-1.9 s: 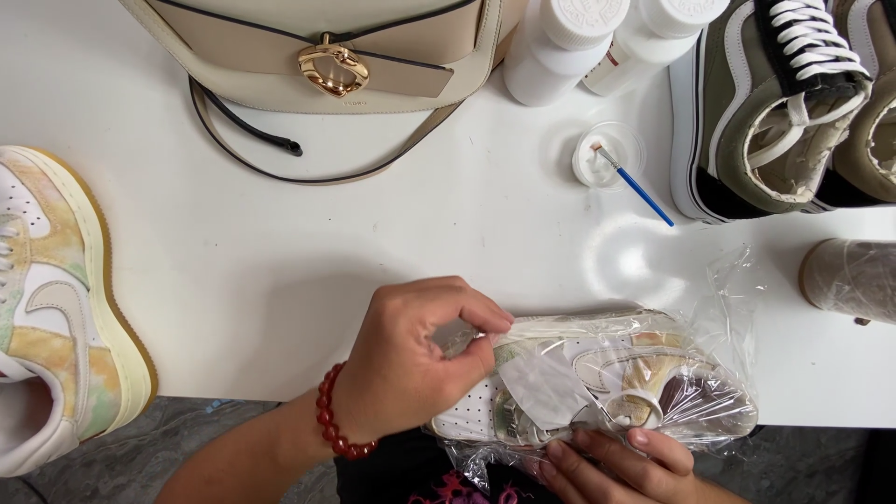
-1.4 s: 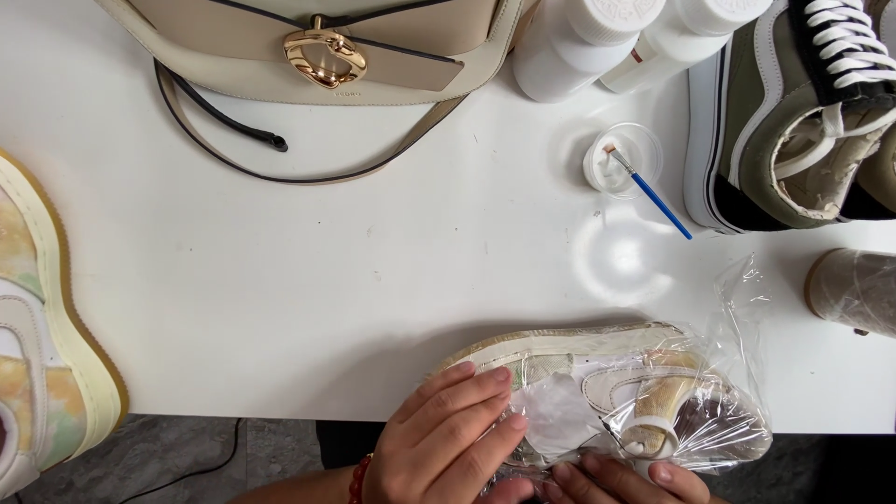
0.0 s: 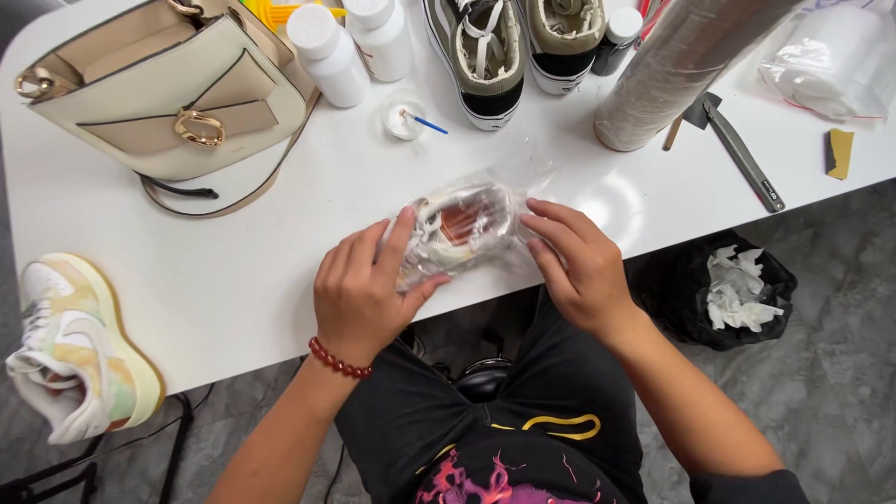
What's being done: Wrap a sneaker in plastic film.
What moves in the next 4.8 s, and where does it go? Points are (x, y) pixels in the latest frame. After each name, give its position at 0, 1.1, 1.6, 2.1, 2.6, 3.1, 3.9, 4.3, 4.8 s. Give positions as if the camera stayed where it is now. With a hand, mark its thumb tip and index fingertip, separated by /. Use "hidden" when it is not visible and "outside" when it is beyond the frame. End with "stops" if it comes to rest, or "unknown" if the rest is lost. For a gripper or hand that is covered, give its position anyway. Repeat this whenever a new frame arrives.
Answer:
pastel sneaker in plastic film: (448, 235) (403, 207) (386, 335) (387, 375) (390, 377) (394, 413) (344, 412) (342, 431) (336, 421)
left hand: (448, 279)/(406, 211) (403, 199)/(378, 166) (333, 366)/(359, 287) (320, 400)/(366, 334) (335, 395)/(365, 358) (348, 483)/(321, 371) (314, 494)/(251, 406) (321, 481)/(275, 398) (314, 501)/(255, 416)
right hand: (532, 243)/(526, 218) (539, 236)/(545, 225) (465, 444)/(463, 451) (476, 396)/(443, 393) (431, 463)/(421, 491) outside/(471, 416) (405, 480)/outside (416, 436)/(411, 464) outside

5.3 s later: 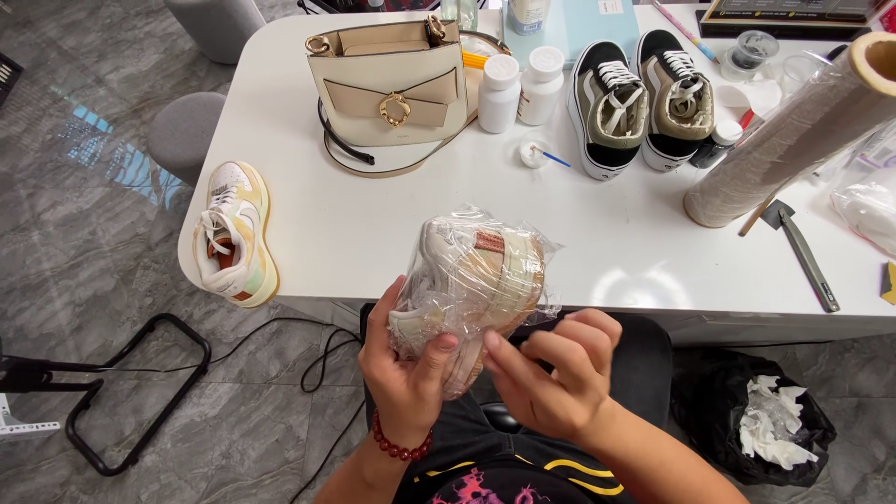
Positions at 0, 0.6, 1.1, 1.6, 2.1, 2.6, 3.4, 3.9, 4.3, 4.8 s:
pastel sneaker in plastic film: (470, 294) (508, 338) (516, 371) (479, 342) (509, 291) (499, 303) (492, 303) (484, 297) (489, 296) (474, 307)
left hand: (449, 335)/(404, 282) (508, 393)/(434, 343) (489, 402)/(457, 387) (475, 359)/(481, 361) (456, 335)/(478, 274) (458, 344)/(481, 283) (463, 346)/(463, 282) (473, 352)/(449, 289) (456, 352)/(448, 295) (447, 343)/(446, 284)
right hand: (490, 357)/(490, 341) (594, 369)/(591, 269) (616, 429)/(605, 323) (580, 319)/(539, 298) (564, 378)/(607, 312) (561, 390)/(565, 345) (569, 359)/(566, 331) (502, 374)/(502, 341) (507, 364)/(490, 344) (566, 393)/(592, 339)

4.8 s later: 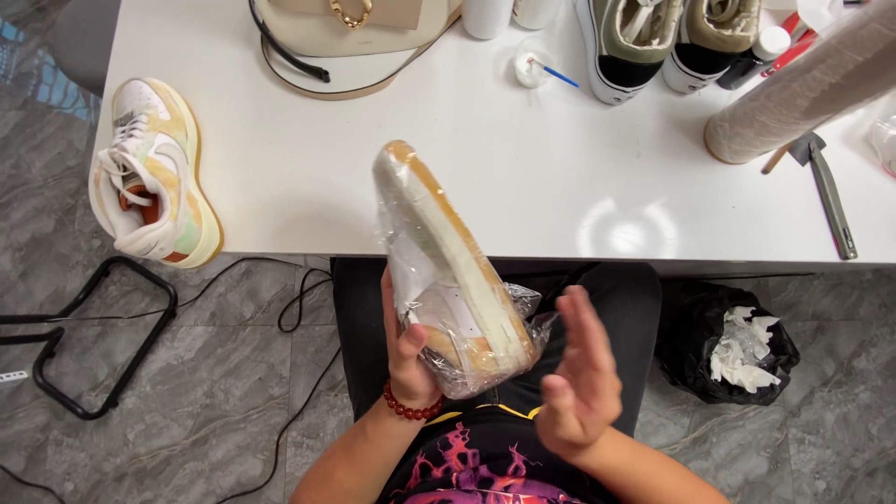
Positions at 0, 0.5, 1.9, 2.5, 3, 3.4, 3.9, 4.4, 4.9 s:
pastel sneaker in plastic film: (451, 277) (468, 282) (531, 304) (532, 326) (510, 263) (470, 192) (493, 195) (478, 191) (478, 191)
roll of plastic film: (805, 84) (805, 84) (805, 84) (805, 84) (805, 84) (805, 84) (838, 56) (779, 205) (609, 349)
left hand: (419, 328)/(417, 246) (423, 335)/(468, 272) (513, 363)/(506, 285) (533, 375)/(523, 323) (496, 292)/(520, 250) (464, 200)/(503, 185) (476, 215)/(532, 196) (511, 209)/(527, 133) (557, 348)/(555, 342)
right hand: (559, 378)/(591, 316) (561, 378)/(526, 285) (625, 325)/(589, 241) (626, 355)/(599, 256) (642, 253)/(583, 187) (718, 272)/(689, 214) (811, 92)/(879, 30) (804, 294)/(748, 159) (602, 386)/(623, 297)

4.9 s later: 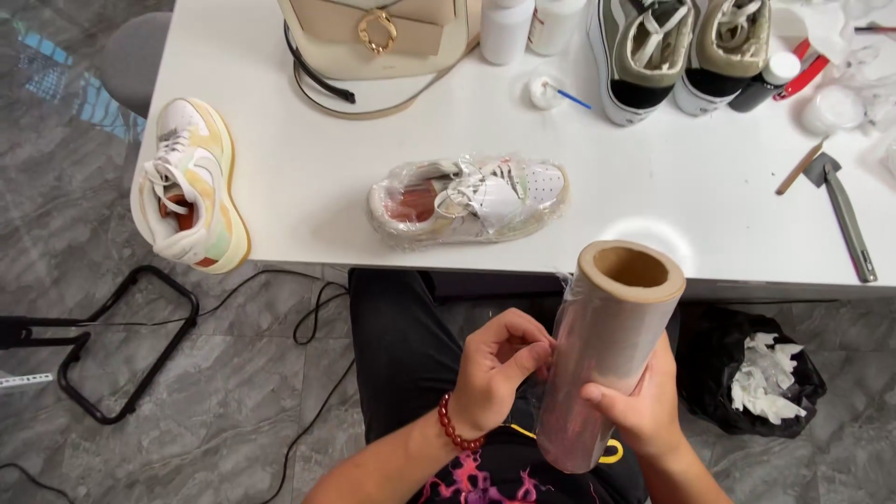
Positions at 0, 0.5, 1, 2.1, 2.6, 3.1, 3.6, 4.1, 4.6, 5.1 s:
pastel sneaker in plastic film: (469, 200) (469, 200) (469, 200) (311, 186) (297, 184) stops
roll of plastic film: (602, 357) (586, 348) (654, 323) (619, 319) (588, 244) (545, 228) (514, 238) (514, 214) (554, 210) (589, 199)
left hand: (548, 352)/(547, 347) (528, 349)/(529, 329) (480, 249)/(513, 157) (332, 212)/(306, 129) (516, 273)/(525, 227) (459, 211)/(463, 207) (439, 218)/(446, 213) (411, 209)/(415, 207) (410, 215)/(411, 216) (408, 216)/(407, 219)
right hand: (589, 387)/(612, 305) (570, 384)/(593, 296) (645, 356)/(649, 276) (630, 334)/(602, 267) (551, 325)/(559, 249) (531, 259)/(564, 197) (530, 274)/(504, 261) (490, 253)/(491, 209) (547, 259)/(528, 230) (581, 254)/(566, 214)

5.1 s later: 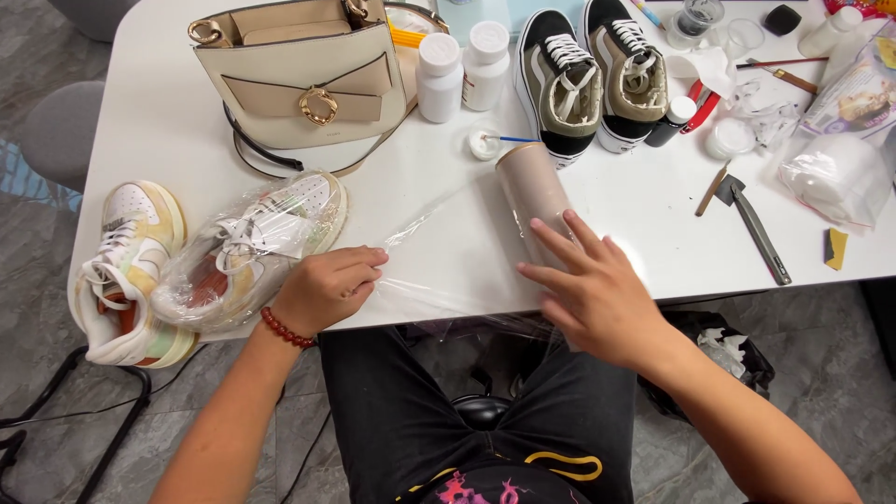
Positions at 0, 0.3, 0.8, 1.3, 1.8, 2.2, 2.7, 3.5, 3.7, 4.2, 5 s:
pastel sneaker in plastic film: (252, 252) (252, 252) (252, 252) (252, 252) (252, 252) (252, 252) (252, 252) (255, 250) (259, 252) (334, 205) (502, 263)
roll of plastic film: (552, 241) (572, 248) (603, 256) (644, 247) (711, 233) (685, 233) stops
left hand: (377, 272)/(375, 275) (369, 275)/(369, 274) (362, 262)/(363, 265) (358, 275)/(361, 269) (345, 279)/(347, 276) (354, 290)/(351, 277) (376, 304)/(367, 267) (371, 320)/(362, 274) (372, 320)/(364, 273) (375, 315)/(368, 271) (373, 312)/(365, 271)
right hand: (550, 297)/(532, 260) (573, 287)/(565, 261) (589, 281)/(630, 238) (627, 275)/(628, 243) (735, 244)/(747, 203) (610, 240)/(618, 221) (488, 148)/(491, 135) (347, 258)/(244, 190) (348, 260)/(242, 194) (427, 221)/(365, 179) (533, 274)/(514, 267)

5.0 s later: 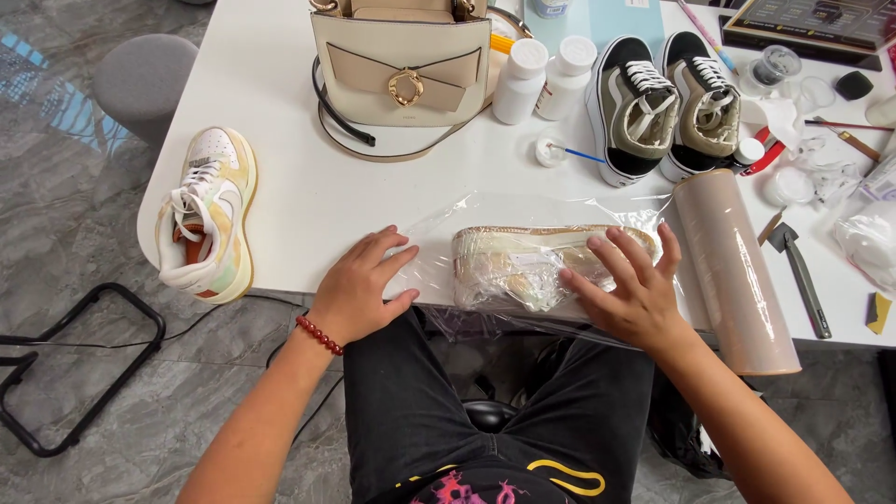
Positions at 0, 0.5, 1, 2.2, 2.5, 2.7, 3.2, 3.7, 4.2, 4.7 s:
pastel sneaker in plastic film: (553, 266) (546, 259) (556, 242) (551, 262) stops
left hand: (413, 294)/(412, 253) (412, 294)/(411, 253) (412, 295)/(412, 251) (430, 294)/(410, 293) (418, 311)/(425, 285) (438, 312)/(428, 293) (439, 329)/(421, 310) (463, 318)/(445, 295) (466, 312)/(448, 311) (462, 303)/(458, 309)
right hand: (573, 284)/(560, 273) (540, 275)/(511, 267) (560, 284)/(554, 252) (511, 328)/(517, 287) (509, 325)/(515, 289) stops

